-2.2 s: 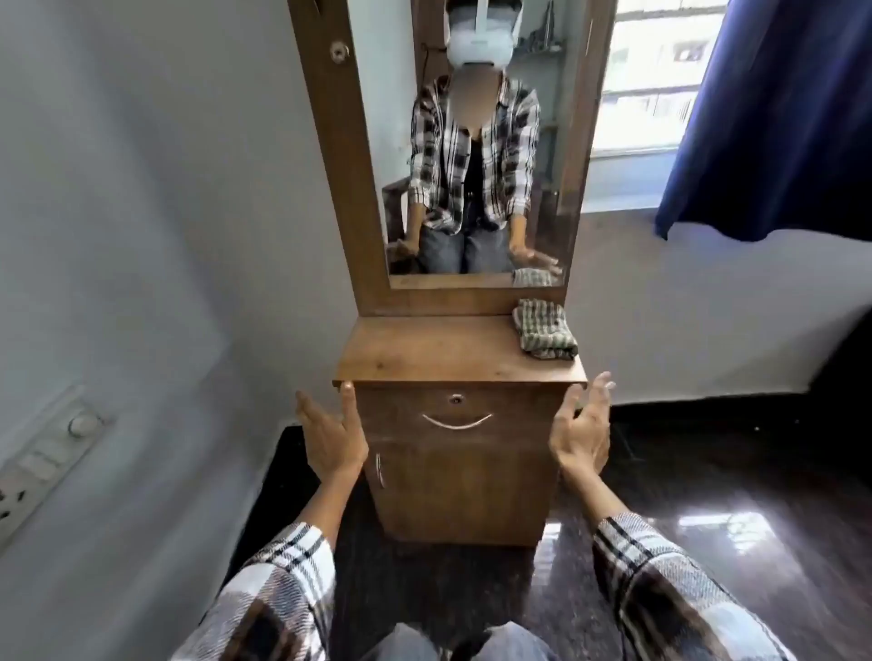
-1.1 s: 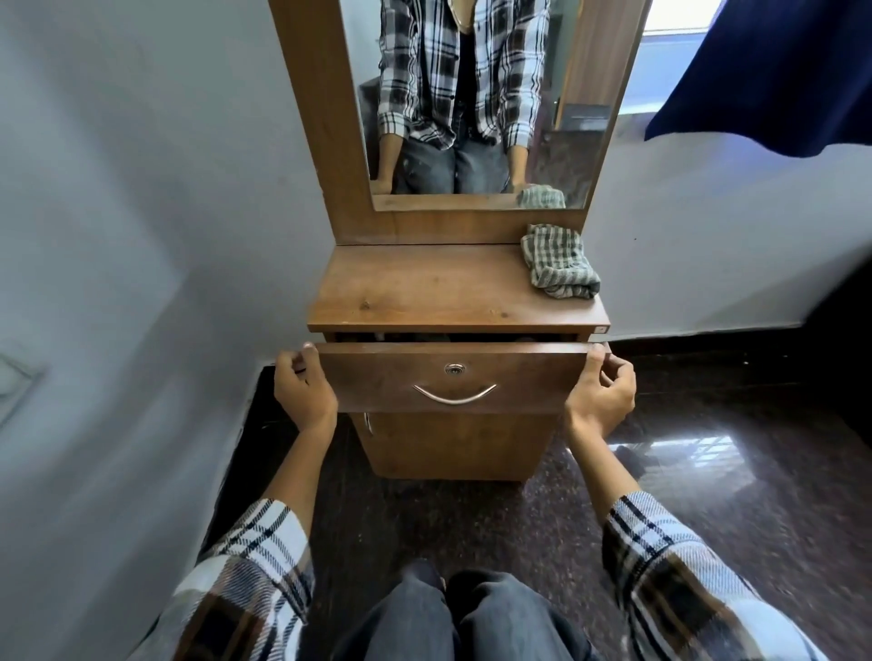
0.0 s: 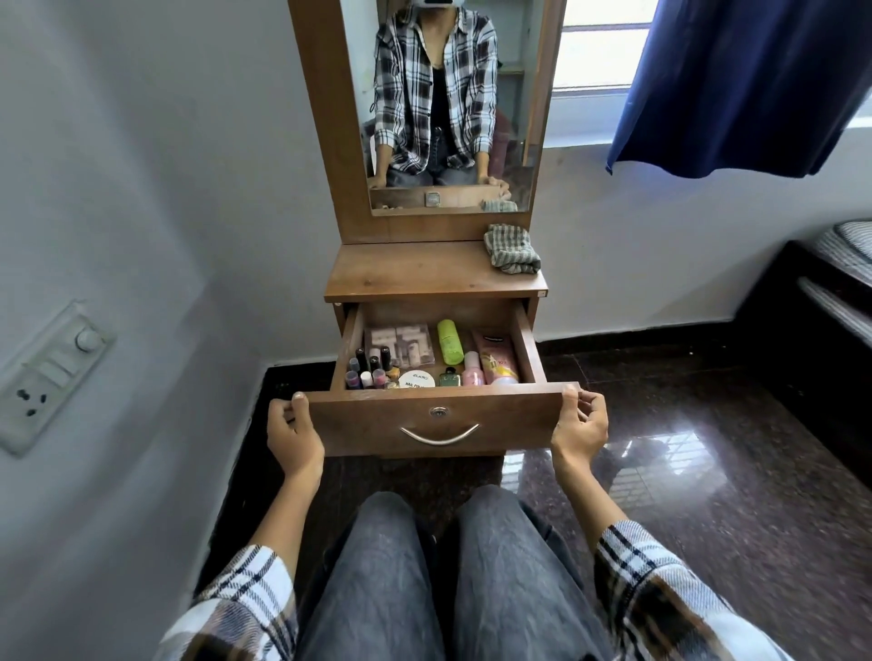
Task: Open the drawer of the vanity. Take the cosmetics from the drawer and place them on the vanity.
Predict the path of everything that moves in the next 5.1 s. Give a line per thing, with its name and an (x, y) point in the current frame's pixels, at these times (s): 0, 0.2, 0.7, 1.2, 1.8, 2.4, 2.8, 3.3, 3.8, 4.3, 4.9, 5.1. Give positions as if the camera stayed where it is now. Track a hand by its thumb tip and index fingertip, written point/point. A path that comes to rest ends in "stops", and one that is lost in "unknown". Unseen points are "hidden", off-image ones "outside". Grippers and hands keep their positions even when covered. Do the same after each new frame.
wooden vanity drawer: (437, 390) (439, 398) (440, 405) (440, 405) (450, 407) stops
pale nail polish with black cap: (375, 358) (375, 358) (375, 358) (375, 358) (375, 358) hidden hidden hidden (355, 335) (346, 257) (347, 250) (343, 244)
orange nail polish with black cap: (386, 358) (386, 358) (386, 358) (386, 358) (386, 358) (386, 358) (386, 350) (385, 338) (385, 325) (377, 254) (363, 250) (357, 245)
left hand: (296, 394)/(303, 409) (293, 406)/(300, 421) (289, 421)/(296, 436) (290, 418)/(295, 436) (281, 387)/(280, 388) (341, 357)/(343, 352) (366, 358)/(365, 356) (365, 367)/(362, 363) (359, 333)/(358, 334) (351, 232)/(340, 241) (351, 256)/(351, 249) (347, 252)/(347, 246)
right hand: (572, 384)/(569, 394) (577, 394)/(572, 405) (583, 406)/(578, 416) (584, 404)/(580, 411) (578, 353)/(590, 344) (390, 365)/(380, 345) (404, 360)/(376, 352) (406, 375)/(374, 369) (379, 322)/(379, 299) (372, 240)/(373, 235) (366, 263)/(363, 245) (362, 257)/(358, 240)

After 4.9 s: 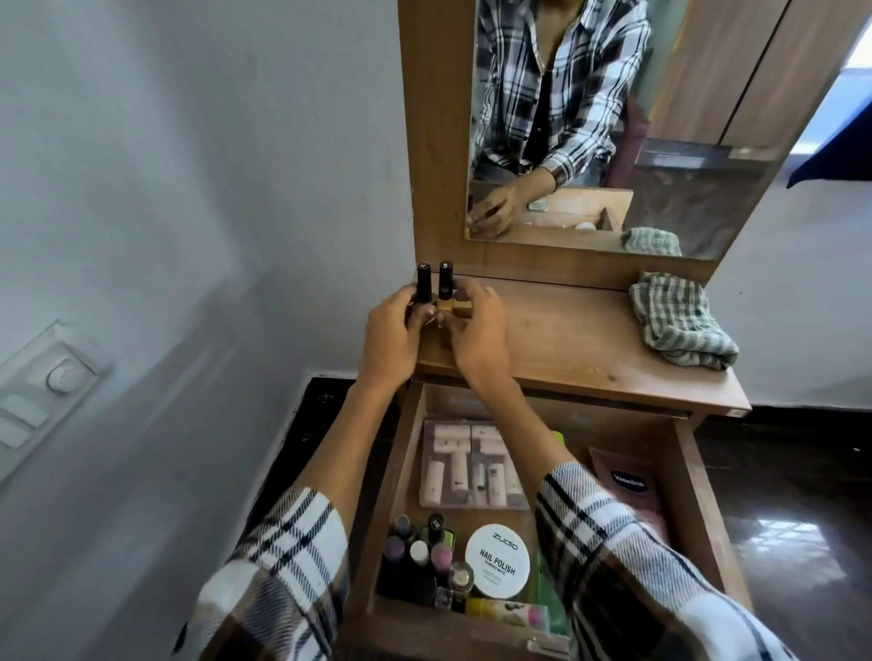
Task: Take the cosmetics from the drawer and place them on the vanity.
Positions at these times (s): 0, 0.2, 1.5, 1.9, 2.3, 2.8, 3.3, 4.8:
pale nail polish with black cap: (424, 290) (418, 279) (416, 248) stops
orange nail polish with black cap: (446, 290) (438, 280) (434, 249) stops
dark blue nail polish: (402, 526) (402, 526) (402, 526) (402, 526) (402, 526) (401, 526) (404, 352) (414, 268)
lime green nail polish: (437, 529) (437, 529) (437, 529) (437, 529) (440, 524) (443, 518) (453, 334) (430, 273)
left hand: (428, 302)/(429, 288) (422, 292)/(423, 281) (411, 277)/(377, 259) (424, 447)/(416, 411) (391, 515)/(403, 484) (407, 503)/(413, 490) (398, 309)/(395, 310) (410, 283)/(414, 273)
right hand: (448, 313)/(447, 283) (443, 302)/(440, 274) (446, 290)/(454, 269) (446, 449)/(448, 432) (436, 519)/(424, 514) (452, 517)/(425, 500) (444, 316)/(447, 299) (431, 298)/(436, 269)

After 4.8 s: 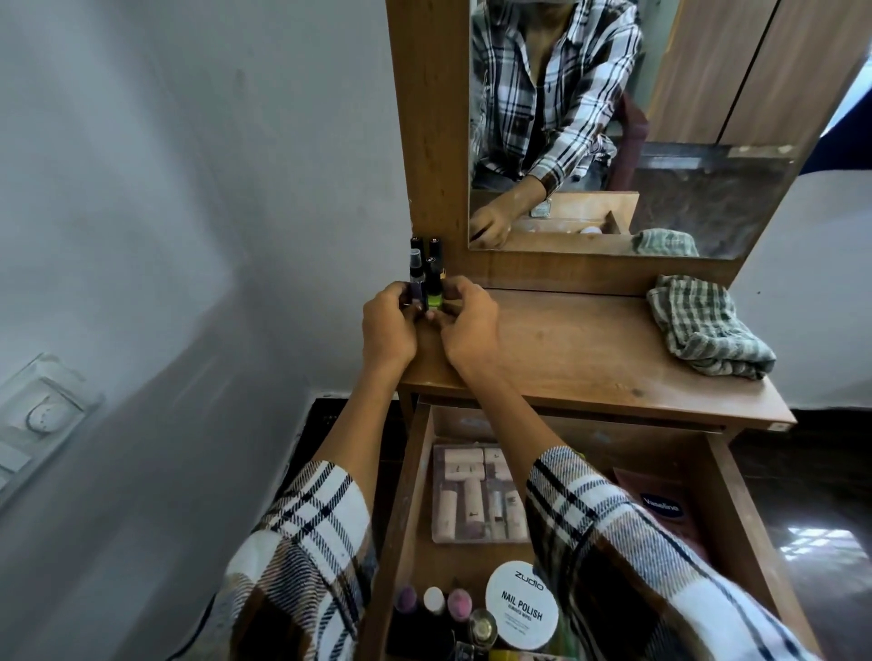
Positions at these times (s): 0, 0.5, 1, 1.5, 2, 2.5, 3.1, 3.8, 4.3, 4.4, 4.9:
black nail polish with white cap: (433, 613) (433, 613) (433, 613) (433, 613) hidden hidden (441, 562) (411, 310) (419, 306) (418, 305) (408, 299)
pink-red lip balm tube: (459, 609) (459, 609) (459, 609) (459, 609) hidden hidden (466, 566) (442, 314) (441, 309) stops
left hand: (413, 299)/(416, 288) (409, 296)/(418, 295) (405, 295)/(415, 295) (402, 300)/(412, 305) (444, 586)/(448, 525) (444, 600)/(452, 579) (446, 521)/(460, 513) (406, 279)/(403, 269) (427, 314)/(423, 295) (430, 319)/(423, 297) (414, 312)/(409, 296)
right hand: (436, 313)/(439, 283) (433, 309)/(439, 281) (438, 310)/(436, 282) (444, 313)/(448, 279) (432, 564)/(425, 540) (458, 608)/(448, 573) (466, 521)/(450, 489) (442, 315)/(435, 281) (440, 327)/(437, 276) (442, 327)/(437, 273) (436, 329)/(442, 265)

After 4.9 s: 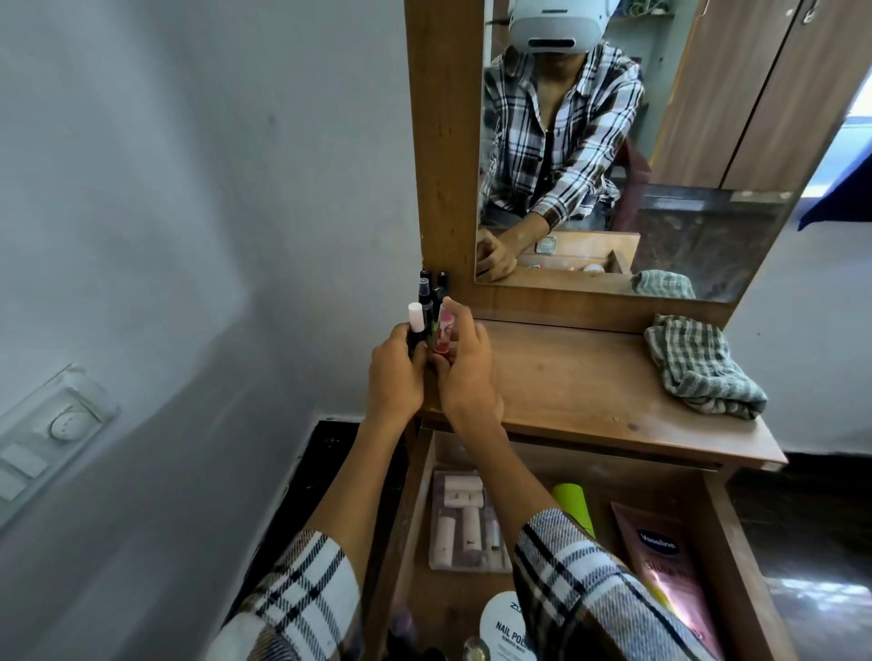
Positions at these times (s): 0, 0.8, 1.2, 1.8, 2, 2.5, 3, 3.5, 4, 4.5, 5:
blue lip balm with purple top: (401, 630) (401, 630) (401, 630) (407, 617) (409, 612) (415, 600) (402, 367) (413, 344) (414, 333) (416, 330) (415, 337)
dark bottle with gold cap: (476, 649) (476, 649) (476, 649) (474, 619) (474, 609) (473, 583) (449, 365) (446, 349) (437, 344) stops
left hand: (421, 340)/(417, 324) (421, 339)/(418, 326) (425, 351)/(381, 315) (414, 617)/(425, 591) (406, 622)/(422, 589) (421, 556)/(426, 547) (401, 335)/(403, 322) (421, 349)/(413, 322) (418, 341)/(410, 321) (413, 344)/(412, 327) (407, 357)/(398, 344)
right hand: (441, 357)/(449, 297) (432, 351)/(452, 325) (435, 356)/(465, 318) (471, 650)/(455, 594) outside/(461, 621) (490, 557)/(462, 531) (449, 363)/(446, 337) (436, 364)/(440, 331) (428, 361)/(444, 329) (428, 360)/(446, 342) (430, 364)/(454, 336)

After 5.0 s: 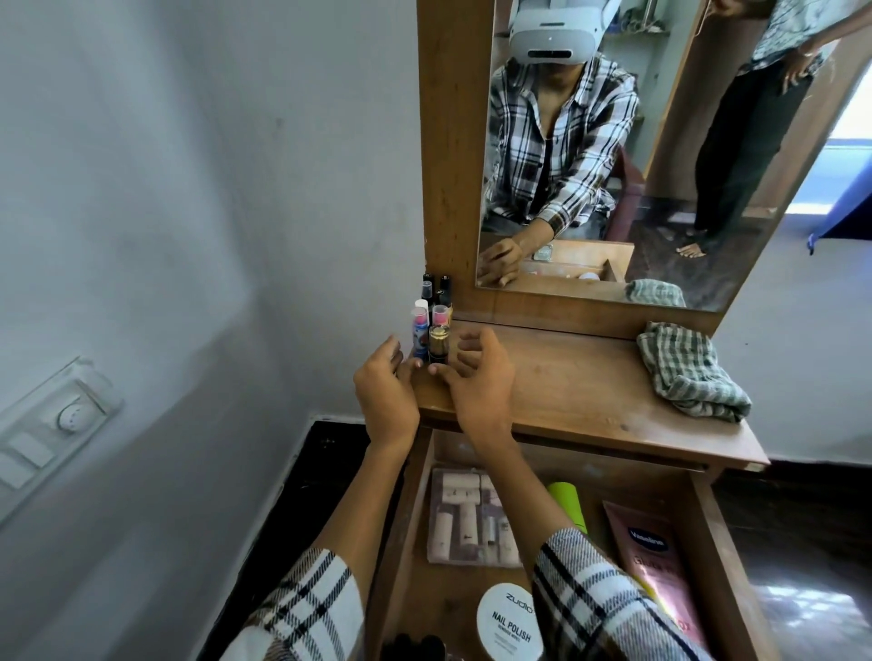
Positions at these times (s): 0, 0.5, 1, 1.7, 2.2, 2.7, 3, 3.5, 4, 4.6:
black lipstick tube: (403, 646) (403, 646) (406, 628) (410, 602) (405, 357) (414, 349) (416, 345) (418, 343) (417, 353) (417, 353)
brown nail polish with black cap: (432, 649) (432, 649) (434, 628) (438, 600) (455, 371) (434, 355) stops
left hand: (410, 356)/(400, 344) (437, 495)/(440, 463) (405, 620)/(422, 610) (422, 565)/(419, 545) (400, 333)/(396, 328) (410, 345)/(404, 330) (415, 356)/(412, 343) (413, 356)/(412, 343) (393, 396)/(379, 366) (435, 636)/(448, 625)
right hand: (432, 364)/(455, 338) (452, 490)/(456, 464) (447, 650)/(435, 610) (439, 561)/(432, 553) (445, 375)/(449, 361) (431, 366)/(445, 337) (431, 368)/(447, 343) (428, 368)/(447, 347) (444, 411)/(454, 393) (498, 648)/(461, 621)

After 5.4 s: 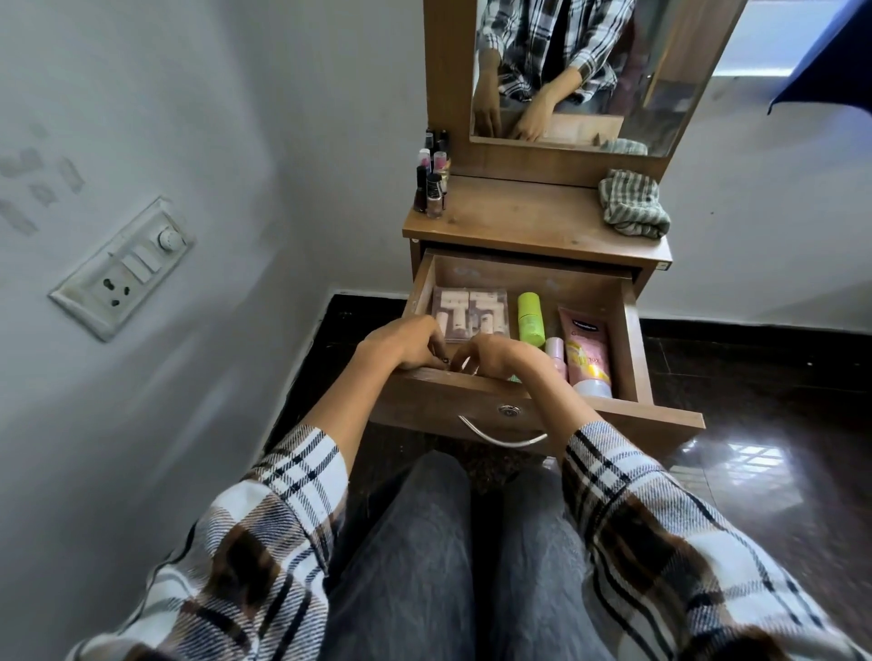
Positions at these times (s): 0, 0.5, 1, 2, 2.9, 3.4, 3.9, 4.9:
lipstick with clear square cap: hidden hidden (441, 359) (410, 195) (412, 199) stops
left hand: (446, 365)/(449, 358) (443, 352)/(440, 345) (444, 348)/(440, 341) (412, 190)/(406, 184) (414, 208)/(408, 198) (410, 233)/(382, 201) (457, 332)/(445, 327) (431, 313)/(425, 319)
right hand: (477, 372)/(447, 371) (463, 371)/(461, 365) (480, 371)/(503, 376) (431, 205)/(438, 192) (420, 212)/(439, 202) (484, 263)/(502, 252) (506, 335)/(509, 328) (506, 324)/(517, 326)

